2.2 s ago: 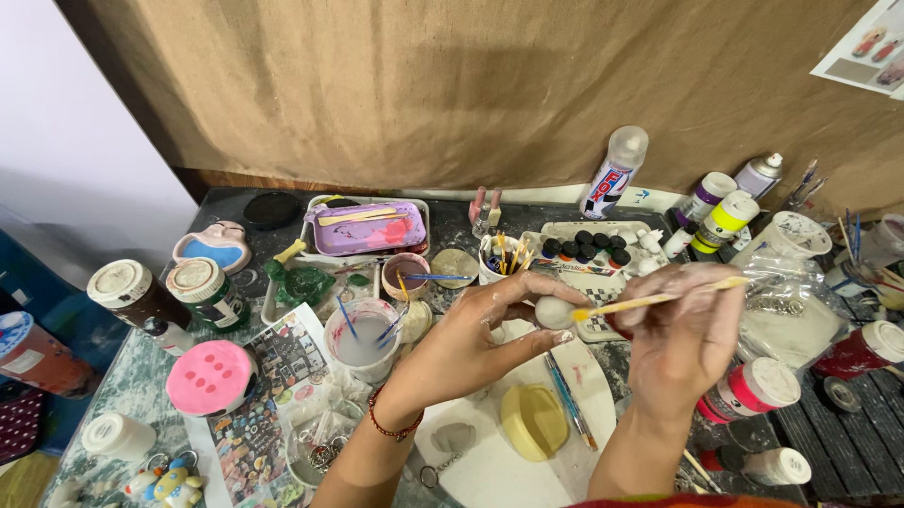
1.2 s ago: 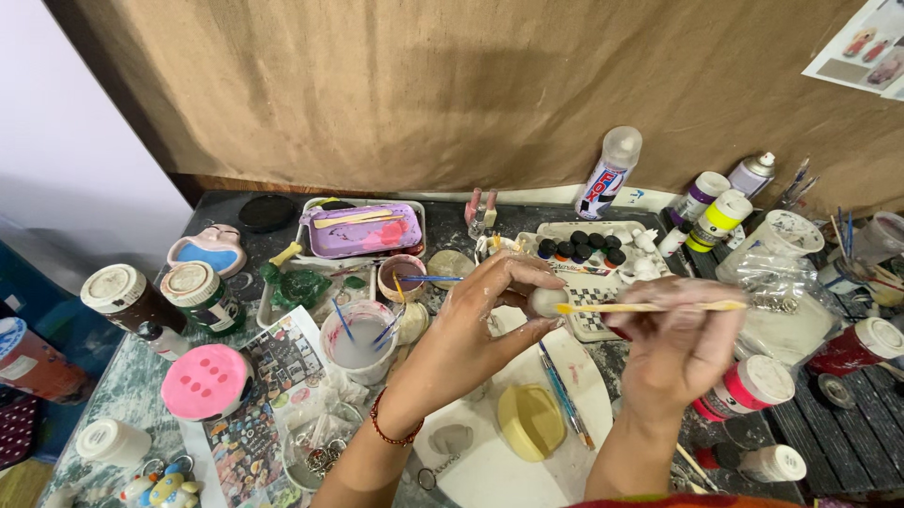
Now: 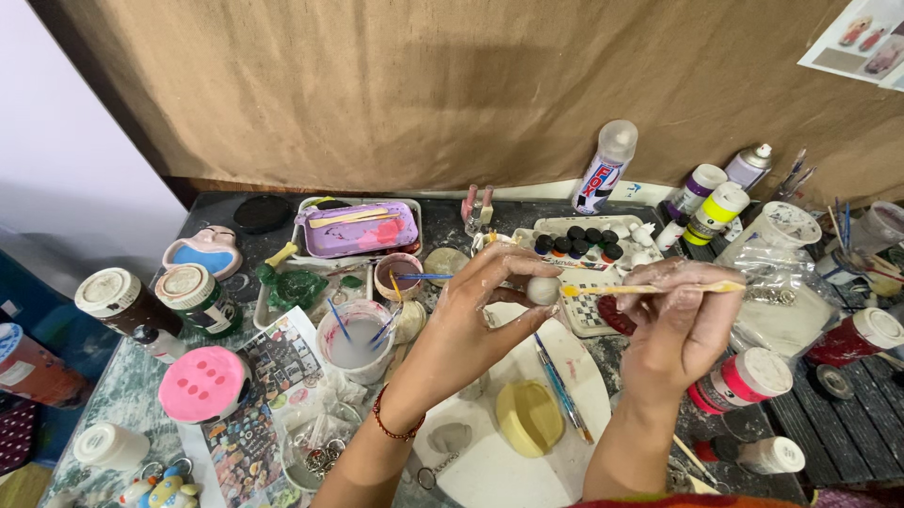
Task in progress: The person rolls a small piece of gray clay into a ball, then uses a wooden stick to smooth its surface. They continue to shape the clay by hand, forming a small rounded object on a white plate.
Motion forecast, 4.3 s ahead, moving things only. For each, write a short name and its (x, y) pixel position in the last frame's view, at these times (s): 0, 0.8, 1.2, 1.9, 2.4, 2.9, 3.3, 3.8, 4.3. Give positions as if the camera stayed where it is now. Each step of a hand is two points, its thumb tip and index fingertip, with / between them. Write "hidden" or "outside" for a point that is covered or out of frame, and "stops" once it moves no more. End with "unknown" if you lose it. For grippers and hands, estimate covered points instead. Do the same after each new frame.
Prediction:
yellowish wooden sculpting stick: (653, 288) (631, 283) (636, 273) (627, 281) (653, 281) (644, 277) (624, 283) (653, 293) (655, 292)
left hand: (549, 314)/(557, 272) (545, 322)/(558, 280) (537, 312)/(548, 275) (541, 310)/(548, 276) (539, 308)/(546, 260) (533, 306)/(542, 260) (534, 306)/(542, 266) (538, 313)/(552, 252) (540, 314)/(555, 265)
right hand: (682, 289)/(665, 288) (668, 270)/(649, 272) (677, 267)/(657, 270) (669, 273)/(648, 273) (700, 275)/(672, 280) (687, 272)/(661, 278) (662, 276)/(645, 277) (700, 290)/(680, 292) (705, 283)/(675, 288)

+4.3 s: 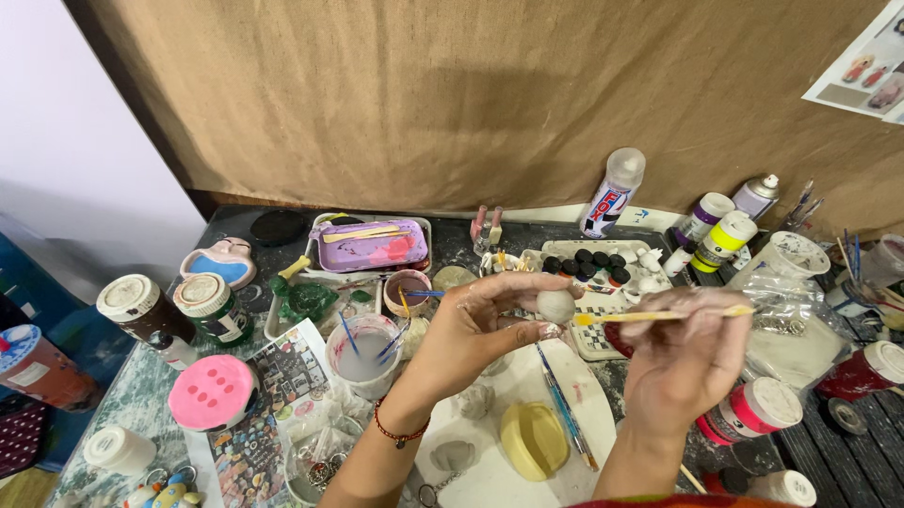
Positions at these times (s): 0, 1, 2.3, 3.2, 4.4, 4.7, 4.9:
yellowish wooden sculpting stick: (662, 315) (660, 320) (662, 323) (658, 304) (641, 298) (636, 299) (643, 305)
left hand: (548, 333)/(563, 285) (547, 331)/(557, 289) (545, 331)/(555, 275) (547, 320)/(566, 280) (535, 303)/(559, 275) (533, 297)/(558, 275) (528, 294)/(552, 260)
right hand: (711, 308)/(682, 312) (713, 314)/(681, 319) (715, 327)/(686, 327) (699, 306)/(676, 309) (683, 291)/(662, 296) (685, 295)/(662, 299) (685, 300)/(666, 302)

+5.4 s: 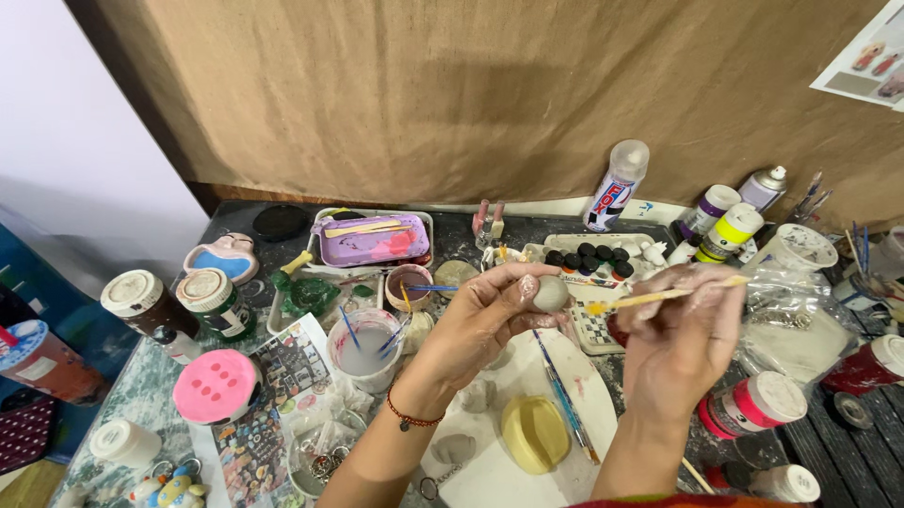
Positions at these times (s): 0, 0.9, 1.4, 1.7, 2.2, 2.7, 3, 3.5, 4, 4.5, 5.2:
small gray clay ball: (549, 294) (551, 290) (557, 290) (544, 277) (545, 350) (546, 420) (546, 461) (568, 493) outside outside outside
yellowish wooden sculpting stick: (665, 294) (648, 288) (657, 281) (677, 266) (613, 310) (567, 342) (545, 357) stops
small clear spray bottle: hidden hidden hidden hidden hidden (646, 392) (665, 402) outside outside outside (665, 396)
left hand: (529, 284)/(556, 275) (530, 281)/(552, 275) (533, 288)/(566, 268) (521, 276)/(558, 251) (504, 257)/(500, 295) (577, 327)/(581, 357) (571, 427)/(597, 395) (552, 431)/(600, 426) (583, 447)/(648, 461) (606, 474)/(644, 482) (565, 472)/(588, 454)
right hand: (707, 285)/(676, 294) (689, 279)/(662, 286) (703, 268)/(674, 279) (725, 258)/(694, 264) (554, 344)/(556, 340) (663, 398)/(714, 388) (656, 406)/(697, 402) outside/(746, 502) outside outside (646, 402)/(693, 361)

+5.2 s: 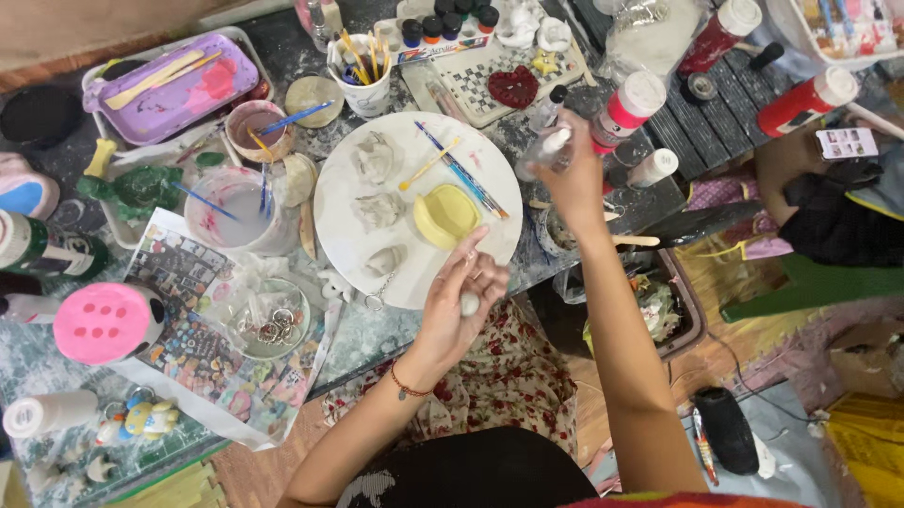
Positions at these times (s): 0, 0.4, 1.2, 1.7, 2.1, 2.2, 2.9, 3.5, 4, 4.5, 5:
small gray clay ball: (468, 302) (475, 305) (491, 312) (498, 325) (511, 315) (507, 320) (547, 328) (553, 342) (556, 337) (552, 340) (517, 331)
left hand: (471, 255)/(487, 232) (470, 248)/(490, 215) (460, 256)/(514, 211) (469, 257)/(528, 218) (483, 259)/(539, 230) (491, 255)/(546, 231) (530, 276)/(577, 292) (538, 335)/(577, 295) (535, 329)/(578, 290) (533, 332)/(577, 290) (505, 263)/(566, 252)
right hand: (531, 165)/(562, 107) (455, 306)/(464, 229) (500, 316)/(522, 237) (513, 327)/(563, 271) (518, 335)/(546, 252) (539, 340)/(562, 255) (524, 343)/(551, 307) (538, 356)/(552, 318) (539, 351)/(555, 316) (536, 357)/(552, 322) (518, 359)/(541, 304)

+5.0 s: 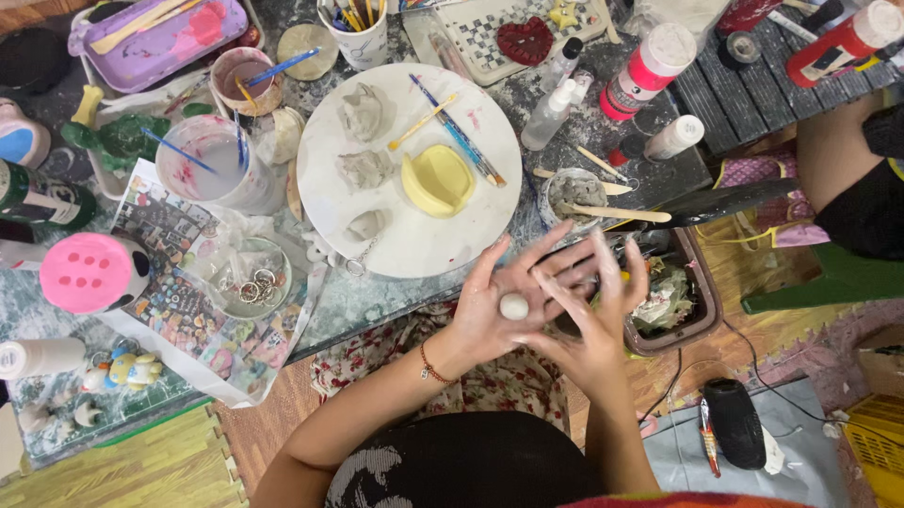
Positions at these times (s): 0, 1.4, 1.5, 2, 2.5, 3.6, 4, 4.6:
small gray clay ball: (514, 306) (453, 256) (445, 250) (451, 246) (456, 248) (446, 253) hidden hidden
small clear spray bottle: (548, 117) (543, 112) (552, 104) (532, 312) (548, 332) (542, 114) stops
left hand: (505, 233)/(573, 224) (434, 201)/(481, 161) (426, 195)/(471, 156) (425, 182)/(479, 152) (431, 188)/(487, 158) (425, 193)/(474, 152) (460, 245)/(495, 202) (432, 221)/(480, 183)
right hand: (514, 335)/(542, 279) (528, 119)/(574, 98) (539, 110)/(574, 87) (506, 309)/(527, 279) (518, 336)/(550, 303) (526, 139)/(588, 80) (432, 270)/(423, 192) (421, 284)/(434, 189)

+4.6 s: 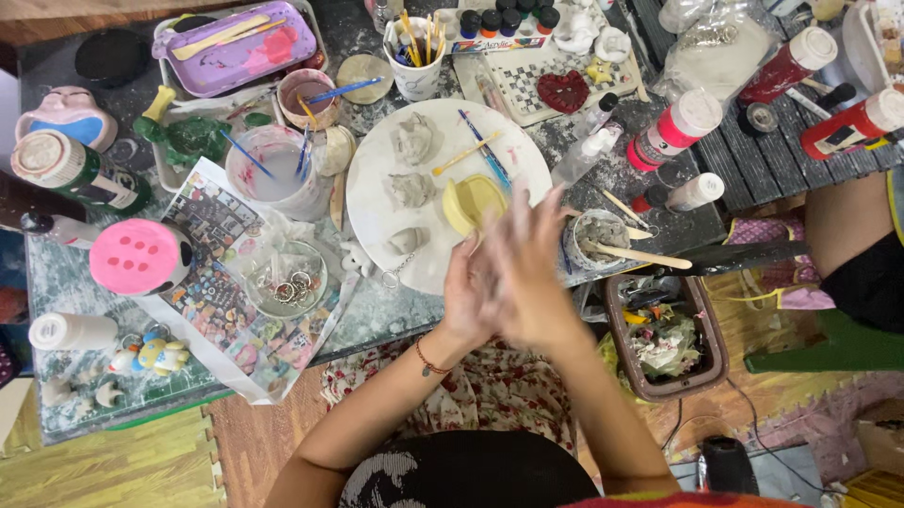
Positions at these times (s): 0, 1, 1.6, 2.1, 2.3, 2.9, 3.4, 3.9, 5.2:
small gray clay ball: hidden (555, 315) (568, 322) (568, 319) (568, 320) (568, 313) (573, 319) (570, 329) (574, 337)
left hand: (476, 242)/(521, 214) (542, 312)/(564, 296) (548, 326)/(567, 309) (551, 320)/(574, 310) (551, 317)/(574, 306) (546, 311)/(567, 299) (549, 319)/(569, 302) (555, 332)/(565, 307) (557, 322)/(570, 279)
right hand: (463, 299)/(489, 213) (542, 330)/(559, 299) (561, 335)/(566, 306) (566, 327)/(564, 302) (577, 315)/(565, 297) (560, 328)/(572, 298) (561, 335)/(574, 308) (556, 352)/(565, 314) (575, 337)/(575, 318)

